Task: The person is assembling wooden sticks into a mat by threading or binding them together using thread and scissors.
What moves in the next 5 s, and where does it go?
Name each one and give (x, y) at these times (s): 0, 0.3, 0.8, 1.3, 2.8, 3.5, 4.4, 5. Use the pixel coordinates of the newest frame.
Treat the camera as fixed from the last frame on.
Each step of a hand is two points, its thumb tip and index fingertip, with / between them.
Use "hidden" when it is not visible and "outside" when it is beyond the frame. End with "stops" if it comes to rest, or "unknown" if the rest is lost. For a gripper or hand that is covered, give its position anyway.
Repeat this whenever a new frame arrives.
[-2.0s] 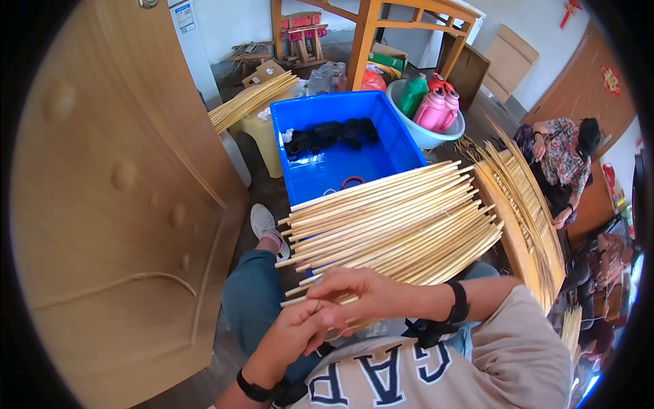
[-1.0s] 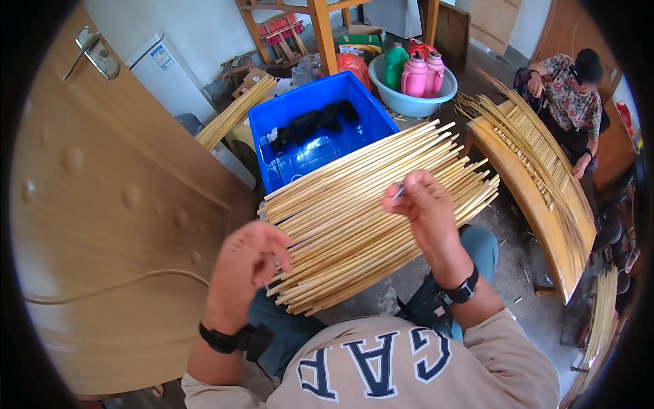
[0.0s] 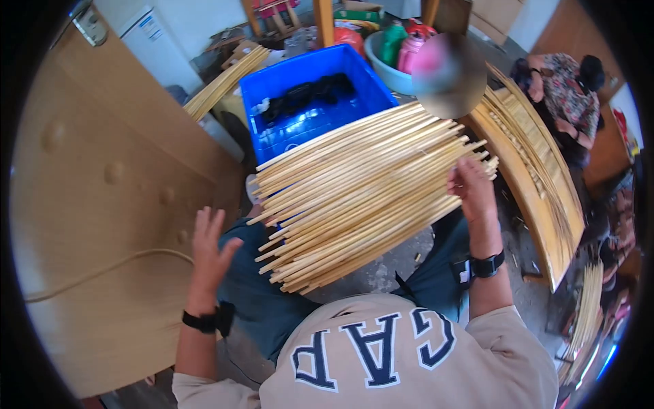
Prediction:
mat of wooden sticks: (366, 194) (377, 190) (366, 168) (368, 153) stops
bundle of white thread: hidden hidden hidden hidden hidden hidden (185, 86) (195, 67)
left hand: (227, 233)/(210, 208) (332, 277)/(326, 241) (302, 187)/(297, 168) (202, 175)/(192, 155) (219, 125)/(217, 126) (218, 126)/(216, 127) (176, 87)/(174, 91) (169, 56)/(169, 48)
right hand: (472, 152)/(467, 160) (431, 208)/(428, 210) (400, 158)/(399, 162) (453, 145)/(446, 149) (455, 144)/(455, 157) (450, 144)/(451, 154) (451, 145)/(452, 156) (447, 148)/(444, 152)

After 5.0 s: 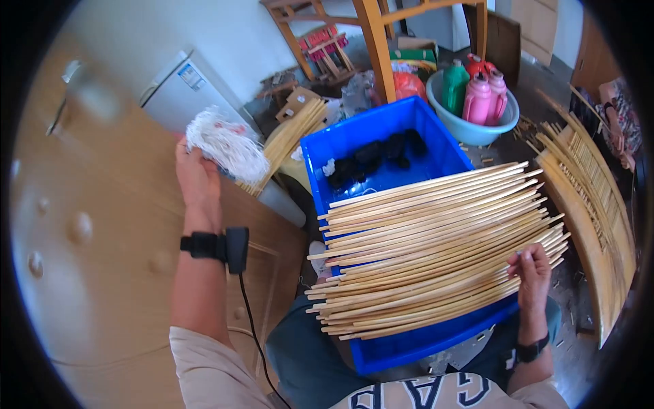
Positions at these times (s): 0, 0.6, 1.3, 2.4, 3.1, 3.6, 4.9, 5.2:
bundle of white thread: (227, 146) (294, 405) outside hidden hidden outside hidden hidden
left hand: (191, 134)/(190, 123) (241, 381)/(230, 366) outside outside outside (339, 402)/(342, 389) outside outside/(397, 404)
right hand: (531, 250)/(528, 253) outside outside outside (405, 406)/(408, 395) outside outside outside

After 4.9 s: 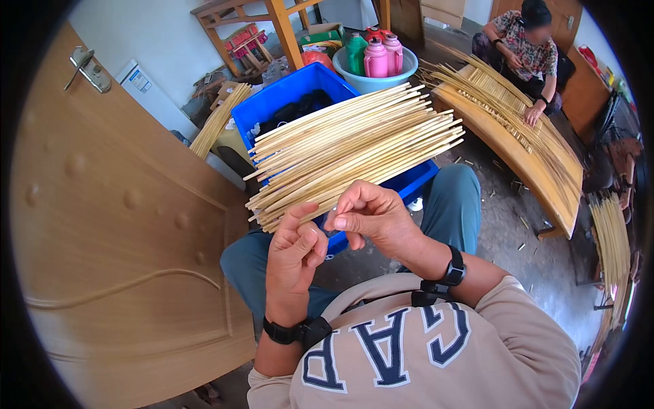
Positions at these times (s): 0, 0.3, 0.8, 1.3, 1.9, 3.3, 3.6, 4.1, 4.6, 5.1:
metal sewing needle: hidden (321, 231) (321, 232) hidden hidden hidden hidden (307, 230) stops
left hand: (311, 228)/(315, 205) (306, 225)/(307, 196) (324, 227)/(327, 204) (331, 230)/(325, 219) (319, 231)/(318, 228) (308, 230)/(309, 226) (295, 224)/(296, 224) stops
right hand: (339, 217)/(344, 214) (330, 232)/(333, 227) (330, 237)/(322, 226) (329, 218)/(344, 219) (327, 207)/(342, 230) (319, 214)/(328, 221) (316, 227)/(314, 229) (313, 233)/(312, 228) stops

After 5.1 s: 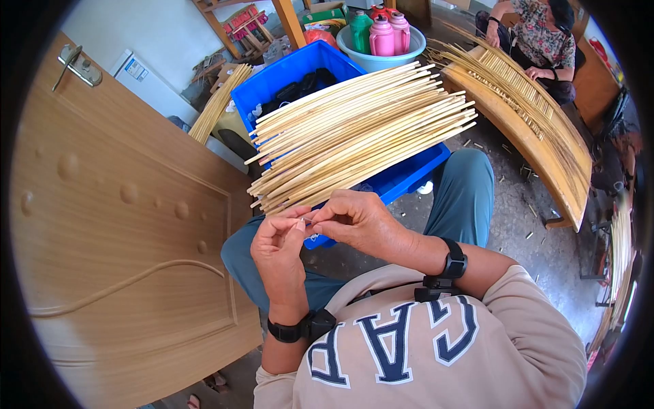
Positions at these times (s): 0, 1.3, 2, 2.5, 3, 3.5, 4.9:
metal sewing needle: (311, 223) hidden hidden (315, 194) (317, 186) (317, 192) (402, 117)
left hand: (298, 220)/(298, 219) (300, 200)/(301, 196) (306, 177)/(308, 174) (305, 191)/(307, 186) (304, 200)/(306, 196) (320, 207)/(318, 200) (304, 319)/(311, 320)
right hand: (318, 227)/(317, 221) (318, 210)/(320, 209) (319, 187)/(317, 186) (319, 197)/(320, 196) (321, 197)/(321, 192) (321, 200)/(327, 189) (407, 121)/(401, 122)

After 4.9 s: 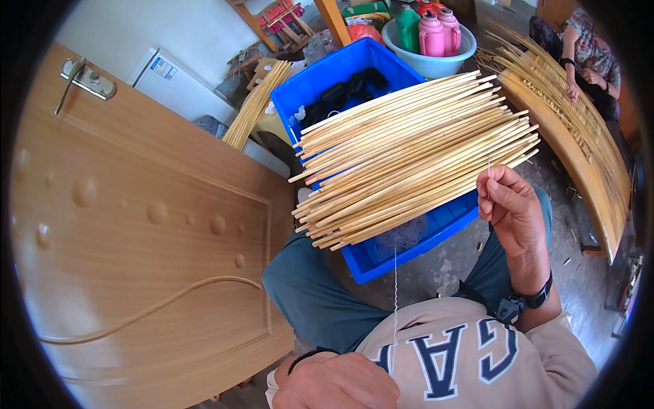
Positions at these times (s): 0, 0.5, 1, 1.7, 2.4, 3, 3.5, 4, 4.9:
metal sewing needle: (488, 169) hidden hidden hidden hidden (426, 245) (430, 247) (431, 250) (426, 251)
left hand: outside outside (365, 243)/(365, 241) (397, 258)/(395, 255) (379, 236)/(380, 232) (407, 238)/(412, 237) (414, 243)/(419, 244) stops
right hand: (494, 175)/(486, 174) (483, 206)/(481, 199) (414, 244)/(411, 240) (406, 257)/(407, 249) (435, 219)/(435, 212) (437, 256)/(438, 246) (442, 256)/(443, 249) (442, 260)/(446, 252) (438, 260)/(444, 252)

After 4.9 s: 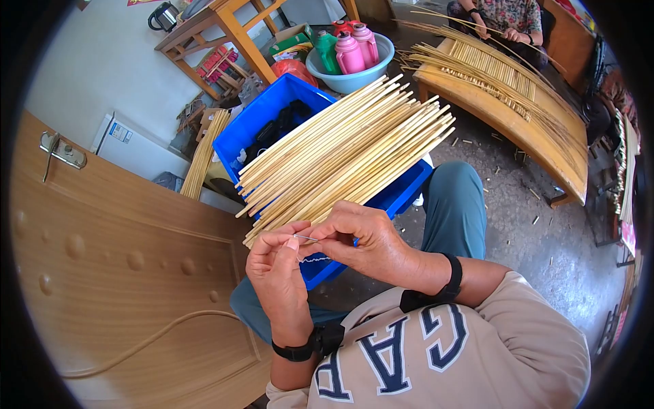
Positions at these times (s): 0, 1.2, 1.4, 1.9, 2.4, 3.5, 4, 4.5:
bundle of white thread: (326, 246) (326, 246) (326, 246) (334, 241) (340, 238) (340, 248) (325, 256) (328, 254)
left hand: (291, 237)/(295, 236) (252, 236)/(256, 231) (198, 269)/(201, 268) (177, 348)/(176, 346) (267, 283)/(267, 270) (336, 231)/(336, 230) (320, 245)/(318, 243) (320, 251)/(318, 249)
right hand: (320, 244)/(322, 237) (329, 226)/(330, 222) (361, 174)/(366, 171) (374, 140)/(374, 144) (352, 167)/(352, 172) (429, 131)/(422, 138) (581, 75)/(576, 79) unknown

